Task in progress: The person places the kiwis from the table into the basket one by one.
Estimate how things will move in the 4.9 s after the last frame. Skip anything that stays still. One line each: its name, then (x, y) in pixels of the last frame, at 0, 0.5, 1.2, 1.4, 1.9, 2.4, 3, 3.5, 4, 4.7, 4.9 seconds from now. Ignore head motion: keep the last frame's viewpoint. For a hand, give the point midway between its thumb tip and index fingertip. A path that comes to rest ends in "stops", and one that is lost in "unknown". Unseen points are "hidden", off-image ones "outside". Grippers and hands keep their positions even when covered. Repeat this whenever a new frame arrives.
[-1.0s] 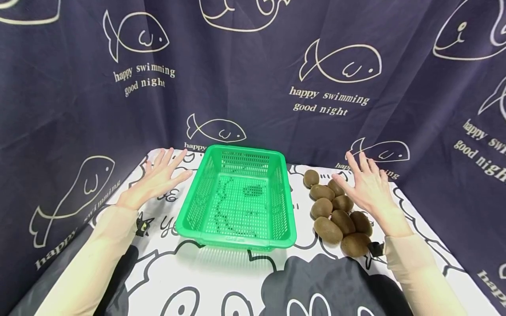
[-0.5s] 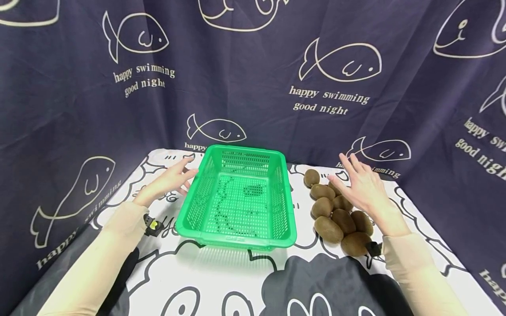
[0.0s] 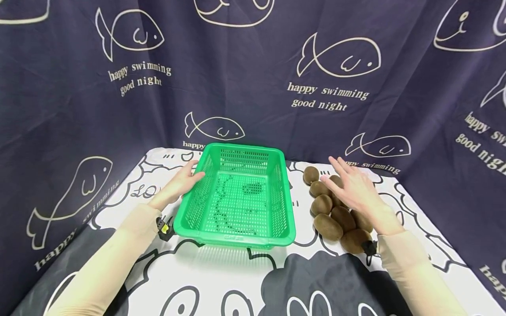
brown kiwi: (328, 227) (328, 227) (328, 227) (321, 225) (322, 229) (318, 229) (317, 230) (312, 208) (311, 180) (296, 174) (288, 172)
right hand: (332, 167) (321, 190) (325, 225) (324, 226) (325, 227) (324, 230) (324, 231) (317, 208) (315, 181) (300, 175) (291, 173)

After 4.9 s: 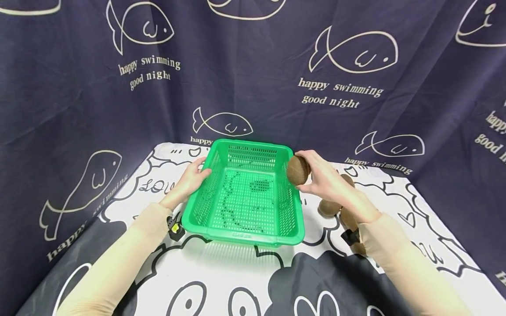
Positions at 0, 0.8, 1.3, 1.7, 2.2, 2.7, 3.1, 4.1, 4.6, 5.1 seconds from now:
brown kiwi: (298, 170) (268, 181) (263, 192) (267, 196) (272, 198) stops
brown kiwi: (329, 208) (329, 208) (329, 208) (329, 208) (329, 208) (328, 203) (326, 204) (324, 193) (324, 172) (319, 172)
right hand: (301, 171) (270, 182) (267, 196) (272, 191) (319, 180) (332, 203) (332, 206) (328, 194) (329, 173) (324, 172)

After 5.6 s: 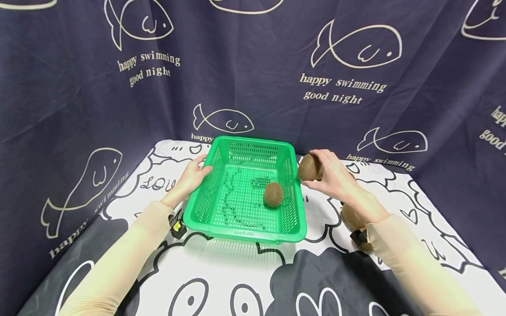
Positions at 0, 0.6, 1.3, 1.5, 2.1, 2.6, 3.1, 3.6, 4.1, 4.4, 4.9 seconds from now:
brown kiwi: (309, 168) (287, 170) (265, 182) (263, 184) (258, 191) (258, 196) (256, 200) stops
right hand: (312, 168) (290, 171) (267, 182) (264, 185) (260, 193) (259, 198) (277, 174) (332, 170) (334, 187) stops

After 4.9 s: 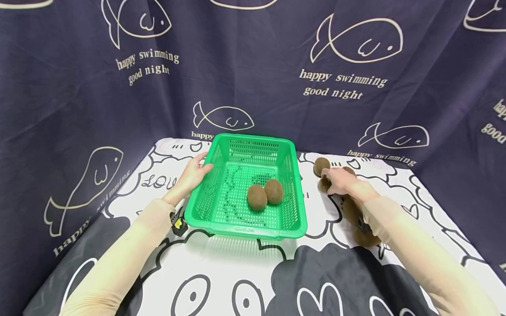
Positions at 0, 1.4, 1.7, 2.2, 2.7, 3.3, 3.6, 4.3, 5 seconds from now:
brown kiwi: (326, 184) (326, 168) (323, 166) (306, 162) (286, 169) (273, 194) (271, 202) (272, 221) (272, 221)
right hand: (333, 185) (328, 164) (324, 161) (307, 159) (286, 168) (273, 197) (272, 207) (278, 200) (342, 200)

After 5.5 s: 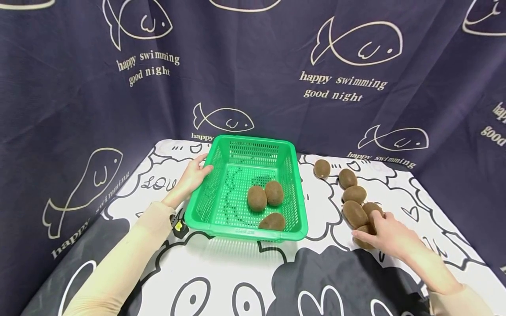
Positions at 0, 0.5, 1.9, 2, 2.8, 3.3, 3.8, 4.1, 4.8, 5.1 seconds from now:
brown kiwi: (364, 237) (366, 235) (345, 188) (342, 187) (328, 181) (309, 178) (290, 181) (278, 186) (258, 201) (253, 209)
right hand: (369, 229) (369, 232) (345, 188) (343, 186) (329, 182) (309, 179) (291, 181) (279, 185) (256, 204) (251, 212)

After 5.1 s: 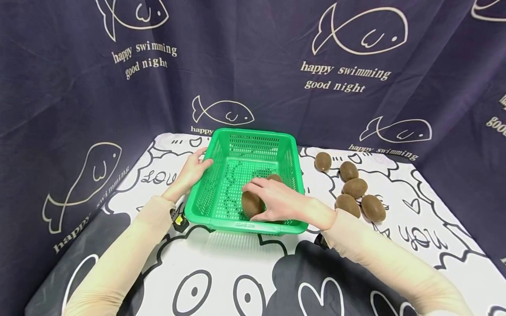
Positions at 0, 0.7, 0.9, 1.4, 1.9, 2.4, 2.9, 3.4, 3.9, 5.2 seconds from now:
brown kiwi: (253, 204) (243, 215) stops
brown kiwi: (355, 188) (355, 188) (355, 188) (355, 187) (355, 187) (353, 187) (352, 187) (355, 177) (351, 164) (325, 160)
right hand: (251, 207) (259, 203) (280, 185) (343, 168) (363, 184) (358, 190) (357, 189) (360, 178) (355, 162) (327, 159)

